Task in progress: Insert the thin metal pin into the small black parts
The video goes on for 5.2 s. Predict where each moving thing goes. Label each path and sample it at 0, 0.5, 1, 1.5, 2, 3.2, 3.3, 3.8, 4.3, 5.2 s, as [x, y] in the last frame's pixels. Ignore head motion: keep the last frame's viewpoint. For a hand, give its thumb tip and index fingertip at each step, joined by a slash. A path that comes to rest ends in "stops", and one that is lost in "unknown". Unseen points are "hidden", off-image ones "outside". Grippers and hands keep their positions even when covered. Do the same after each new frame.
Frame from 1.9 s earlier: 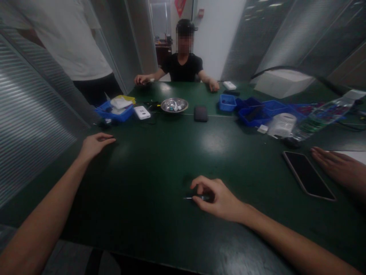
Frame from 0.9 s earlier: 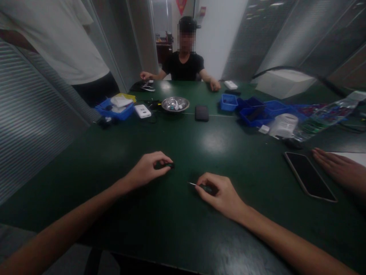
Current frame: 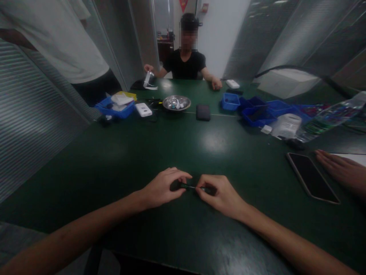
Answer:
thin metal pin tool: [199, 189] [202, 182] [203, 177] [202, 177] [202, 179] [202, 180] stops
small black part: [180, 185] [181, 188] [183, 183] [109, 142] [109, 143] [110, 143] [110, 143] [111, 143] [111, 144] [168, 172]
left hand: [185, 192]/[193, 181] [185, 194]/[193, 182] [179, 189]/[189, 186] [113, 145]/[115, 139] [103, 141]/[104, 137] [113, 141]/[110, 139] [113, 142]/[110, 139] [112, 144]/[107, 142] [112, 144]/[108, 142] [170, 175]/[174, 172]
right hand: [198, 189]/[200, 194] [201, 182]/[202, 187] [205, 178]/[206, 183] [204, 179]/[205, 183] [204, 180]/[205, 184] [204, 181]/[205, 186] [204, 181]/[205, 185] [204, 182]/[205, 186] [204, 182]/[206, 187] [202, 184]/[203, 188]

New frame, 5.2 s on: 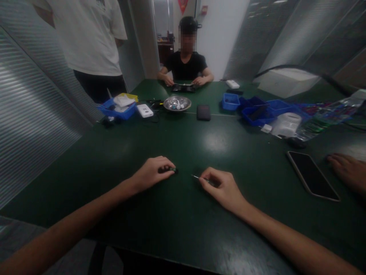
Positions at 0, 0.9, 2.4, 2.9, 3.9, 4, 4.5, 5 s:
thin metal pin tool: [201, 179] [196, 184] [200, 182] stops
small black part: [169, 170] [183, 181] [117, 141] stops
left hand: [171, 173]/[175, 170] [189, 185]/[191, 181] [109, 144]/[108, 141] [109, 141]/[106, 140] [119, 141]/[115, 137] stops
right hand: [202, 180]/[202, 184] [196, 185]/[196, 189] [201, 182]/[201, 187] stops

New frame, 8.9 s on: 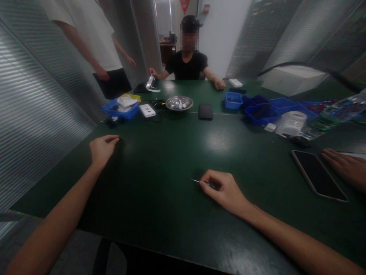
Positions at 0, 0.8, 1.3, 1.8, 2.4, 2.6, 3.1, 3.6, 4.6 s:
small black part: [118, 141] [117, 141] [117, 141] [121, 141] [124, 143] [124, 143] [126, 142] [123, 140] [184, 178]
left hand: [118, 139]/[118, 137] [117, 140]/[115, 137] [117, 141]/[119, 139] [120, 144]/[122, 142] [124, 142]/[123, 139] [124, 142]/[123, 139] [127, 140]/[123, 139] [127, 141]/[126, 137] [188, 183]/[193, 177]

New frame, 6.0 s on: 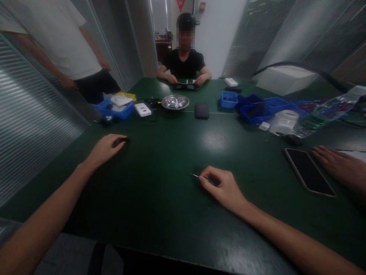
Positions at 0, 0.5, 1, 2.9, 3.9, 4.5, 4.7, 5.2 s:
thin metal pin tool: [201, 177] [211, 164] [210, 163] [208, 166] [204, 177] [201, 183] stops
small black part: [122, 141] [114, 140] [114, 140] [114, 139] [178, 176] [184, 180] stops
left hand: [125, 145]/[127, 139] [108, 142]/[108, 136] [108, 138]/[106, 137] [117, 136]/[112, 137] [182, 180]/[183, 175] [188, 185]/[191, 182] [190, 187]/[192, 182] [191, 187]/[194, 183]
right hand: [202, 178]/[202, 183] [211, 165]/[213, 171] [210, 164]/[212, 170] [209, 166]/[211, 172] [203, 177]/[204, 182] [203, 184]/[204, 190] stops

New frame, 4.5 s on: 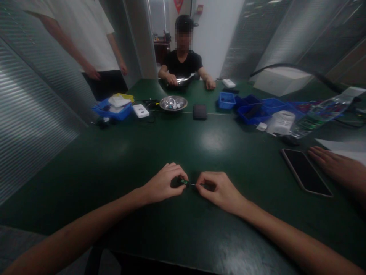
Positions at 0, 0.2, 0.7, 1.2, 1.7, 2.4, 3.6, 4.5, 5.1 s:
small black part: [181, 182] [181, 181] [181, 183] [182, 181] [129, 142] [121, 141] [120, 141] [184, 184] [183, 186]
left hand: [185, 187]/[188, 183] [187, 189]/[189, 184] [188, 189]/[190, 184] [181, 187]/[190, 186] [128, 144]/[132, 140] [111, 143]/[108, 141] [120, 142]/[117, 139] [187, 189]/[189, 185] [190, 193]/[192, 187]

